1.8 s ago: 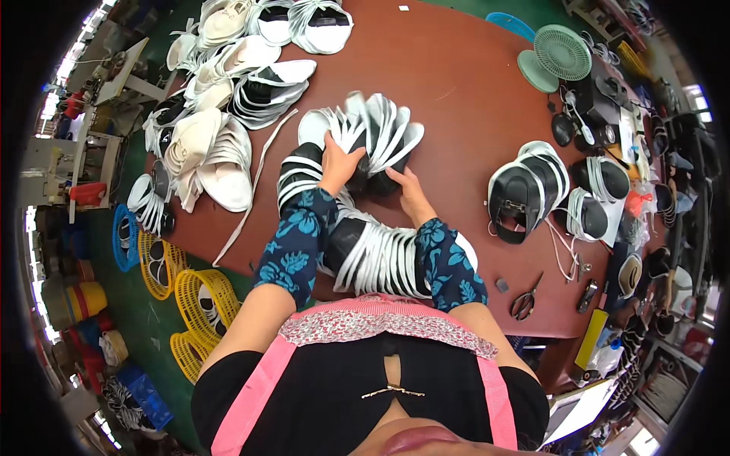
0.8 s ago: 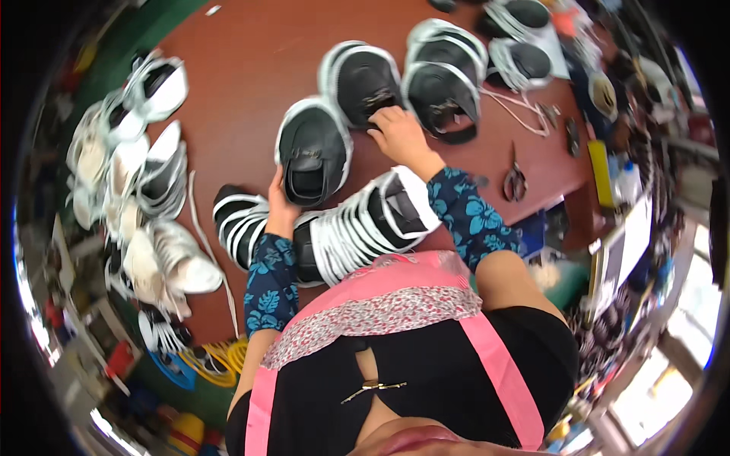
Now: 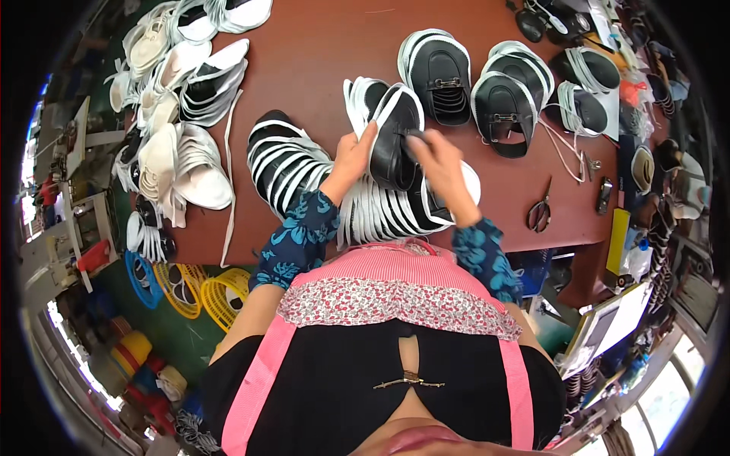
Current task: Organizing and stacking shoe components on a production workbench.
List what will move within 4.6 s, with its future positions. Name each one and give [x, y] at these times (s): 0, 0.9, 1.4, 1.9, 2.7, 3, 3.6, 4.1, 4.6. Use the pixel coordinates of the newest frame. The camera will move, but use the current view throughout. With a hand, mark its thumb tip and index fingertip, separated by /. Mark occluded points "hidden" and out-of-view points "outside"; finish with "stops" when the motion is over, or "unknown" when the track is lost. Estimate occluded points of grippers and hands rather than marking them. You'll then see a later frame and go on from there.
stack of black shoe uppers with white trim: [388, 131] [385, 127] [380, 135] [356, 91] [377, 91] stops
long stack of black shoe uppers: [405, 205] [405, 205] [405, 205] [405, 205] [397, 205] [393, 225] [425, 193] [456, 149] [460, 156]
long stack of black shoe uppers: [285, 163] [285, 163] [285, 163] [285, 163] [285, 163] [285, 163] [285, 163] [285, 163] [321, 187]
small gray rubber block: [415, 137] hidden hidden [497, 206] [501, 211] stops
left hand: [374, 123]/[379, 139] [384, 132]/[387, 139] [374, 139]/[364, 126] [340, 100]/[336, 97] [332, 186]/[320, 189] [335, 222]/[341, 222] [449, 274]/[444, 249] [466, 218]/[473, 205] [288, 114]/[273, 99]
right hand: [415, 143]/[424, 147] [388, 139]/[397, 150] [380, 177]/[394, 182] [498, 200]/[491, 209] [415, 195]/[417, 202] [397, 228]/[393, 214] [465, 219]/[447, 215] [487, 189]/[468, 186] [449, 237]/[440, 234]

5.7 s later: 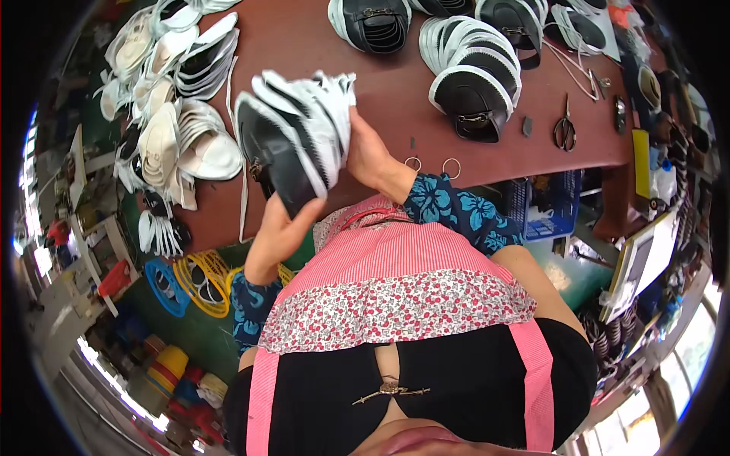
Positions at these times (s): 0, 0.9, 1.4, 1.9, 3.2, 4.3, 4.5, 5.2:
long stack of black shoe uppers: [297, 137] [377, 135] [380, 137] [385, 131] [385, 132] [369, 133] [368, 135] [356, 137]
small gray rubber block: [527, 127] [527, 127] [527, 127] [527, 127] [527, 127] [527, 127] [527, 127] [449, 154]
small bunch of black buckled uppers: hidden hidden hidden [353, 181] [332, 222] [281, 171] stops
left hand: [321, 198]/[317, 167] [409, 204]/[393, 183] [386, 211]/[381, 206] [395, 224]/[377, 215] [341, 237]/[339, 222] [425, 192]/[407, 172] [436, 192]/[414, 174] [373, 155]/[368, 149]
right hand: [352, 104]/[321, 105] [413, 138]/[416, 146] [414, 139]/[417, 145] [414, 139]/[420, 147] [423, 139]/[421, 148] [459, 154]/[457, 155] [523, 136]/[526, 142] [441, 153]/[441, 153]

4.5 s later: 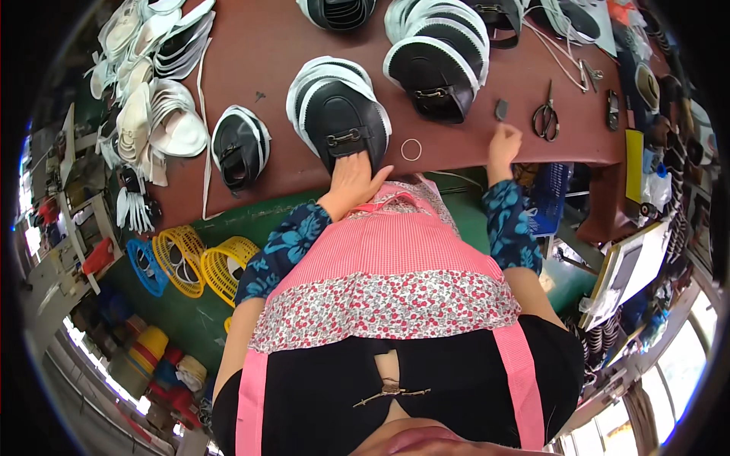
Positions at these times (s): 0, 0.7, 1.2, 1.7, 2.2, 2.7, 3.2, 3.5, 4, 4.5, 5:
long stack of black shoe uppers: [339, 114] [323, 112] [326, 115] [326, 112] [329, 112] [321, 118] [322, 120] [324, 120] [323, 120] [324, 118] [327, 124]
small gray rubber block: [501, 109] [403, 129] [390, 121] [378, 114] [366, 107] [337, 112] [323, 131] [314, 143] [319, 140] [360, 124] [375, 118]
black buckled shoe upper: hidden hidden hidden hidden hidden hidden hidden hidden hidden [339, 129] [289, 178]
left hand: [391, 171]/[370, 151] [325, 128]/[323, 122] [331, 130]/[330, 125] [336, 128]/[335, 125] [368, 144]/[353, 143] [339, 163]/[333, 154] [324, 151]/[331, 144] [324, 153]/[329, 144] [328, 153]/[333, 144] [304, 145]/[324, 149] [288, 192]/[296, 181]
right hand: [502, 123]/[506, 130] [395, 127]/[397, 128] [350, 96]/[361, 102] [348, 113]/[358, 117] [369, 101]/[382, 116] [328, 117]/[347, 120] [314, 149]/[327, 140] [315, 147]/[329, 140] [322, 146]/[334, 137] [354, 121]/[369, 127] [369, 114]/[373, 122]

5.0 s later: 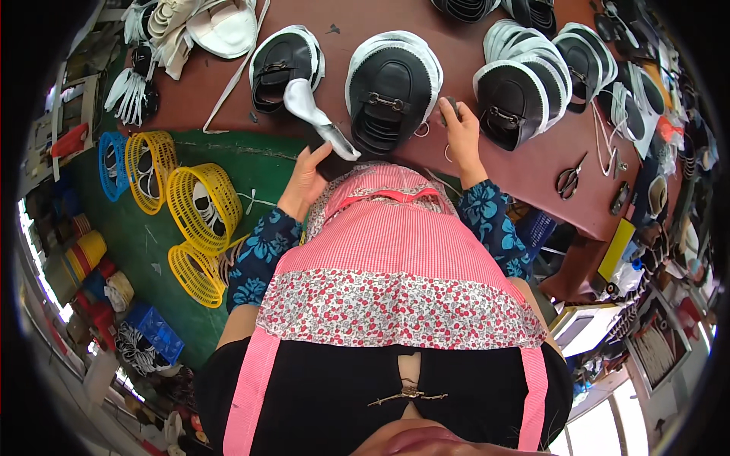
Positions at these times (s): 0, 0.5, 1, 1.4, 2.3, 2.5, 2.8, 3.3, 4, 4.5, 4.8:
long stack of black shoe uppers: [394, 91] [394, 91] [387, 87] [396, 88] [392, 89] [392, 88] [391, 88] [395, 87] [395, 87] [408, 78] [400, 81]
small gray rubber block: [449, 108] [451, 106] [383, 80] [405, 83] [445, 90] [442, 106] stops
black buckled shoe upper: [322, 125] [281, 105] [282, 71] stops
small bunch of black buckled uppers: hidden hidden hidden hidden hidden hidden hidden [339, 115] [352, 124] [365, 107] [357, 101]
left hand: [327, 140]/[337, 132] [310, 139]/[296, 121] [357, 113]/[329, 97] [374, 115]/[359, 121] [360, 123]/[341, 114] [371, 132]/[372, 130] [396, 141]/[393, 134] [352, 147]/[353, 135] [367, 158]/[367, 145] [393, 156]/[382, 137] [378, 149]/[370, 129]
right hand: [440, 101]/[438, 110] [439, 100]/[444, 106] [371, 85]/[384, 74] [352, 79]/[358, 67] [433, 81]/[437, 89] [433, 101]/[433, 109] [431, 106]/[431, 113] [434, 101]/[433, 106] [429, 100]/[432, 106] [376, 55]/[390, 48] [420, 42]/[422, 49]

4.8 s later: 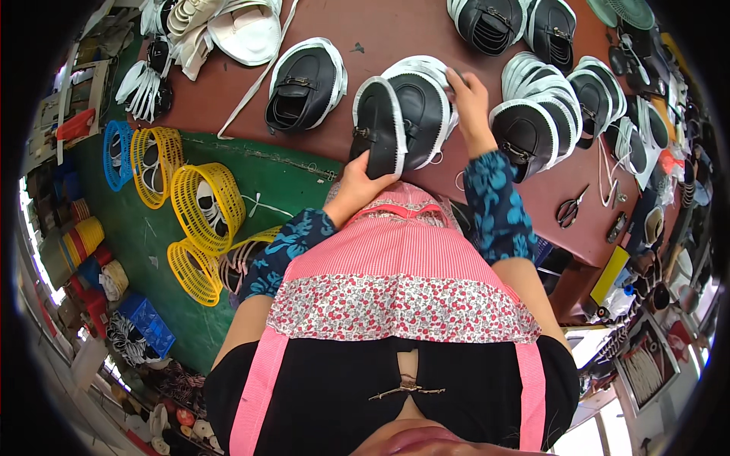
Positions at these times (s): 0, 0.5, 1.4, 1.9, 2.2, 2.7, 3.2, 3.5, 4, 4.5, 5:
long stack of black shoe uppers: [421, 111] [424, 114] [424, 114] [424, 114] [424, 114] [424, 114] [405, 106] [412, 103] [419, 99] [416, 101] [418, 105]
small gray rubber block: [462, 143] [466, 146] [454, 140] [461, 133] [448, 138] [462, 131] [413, 95] [427, 72] hidden hidden hidden
small bunch of black buckled uppers: [379, 128] [330, 106] [306, 85] [306, 85] [306, 85] hidden hidden hidden hidden hidden hidden
small bunch of black buckled uppers: hidden hidden [380, 126] [366, 138] [369, 129] [324, 102] [295, 84] stops
left hand: [395, 176]/[388, 156] [345, 170]/[334, 157] [385, 157]/[392, 151] [385, 172]/[389, 155] [387, 171]/[386, 165] [347, 150]/[333, 143] [411, 162]/[419, 132] [422, 160]/[434, 128] [424, 156]/[436, 126] [423, 155]/[433, 126] [417, 164]/[411, 156]
right hand: [444, 74]/[445, 81] [458, 139]/[455, 147] [445, 135]/[445, 139] [448, 128]/[447, 135] [435, 135]/[435, 138] [454, 125]/[456, 134] [405, 100]/[418, 93] [413, 75]/[430, 77] [386, 90]/[400, 82] [389, 94]/[403, 87] [461, 99]/[465, 110]

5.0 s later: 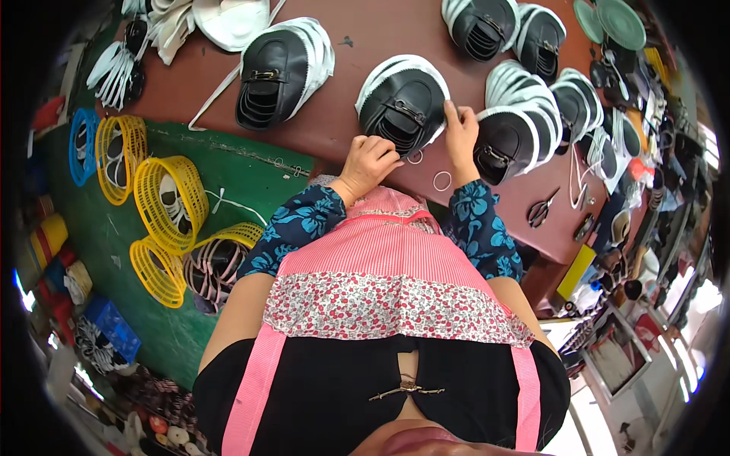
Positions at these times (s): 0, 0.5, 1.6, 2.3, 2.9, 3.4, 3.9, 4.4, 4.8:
small gray rubber block: hidden hidden [446, 121] [430, 103] [445, 131] [440, 126] [437, 113] [434, 102] [432, 93]
small bunch of black buckled uppers: hidden [342, 119] [342, 132] [375, 92] [345, 117] [334, 132] [356, 124] [350, 113] [352, 111]
left hand: [400, 165]/[396, 156] [345, 142]/[351, 131] [350, 163]/[348, 146] [395, 113]/[387, 103] [354, 151]/[356, 137] [333, 164]/[333, 150] [362, 155]/[362, 143] [368, 138]/[369, 132] [366, 140]/[368, 131]
right hand: [447, 102]/[449, 113] [447, 121]/[443, 127] [438, 113]/[441, 120] [422, 101]/[436, 109] [438, 124]/[444, 131] [429, 121]/[432, 125] [403, 91]/[414, 86] [382, 85]/[392, 80] [425, 84]/[438, 87]

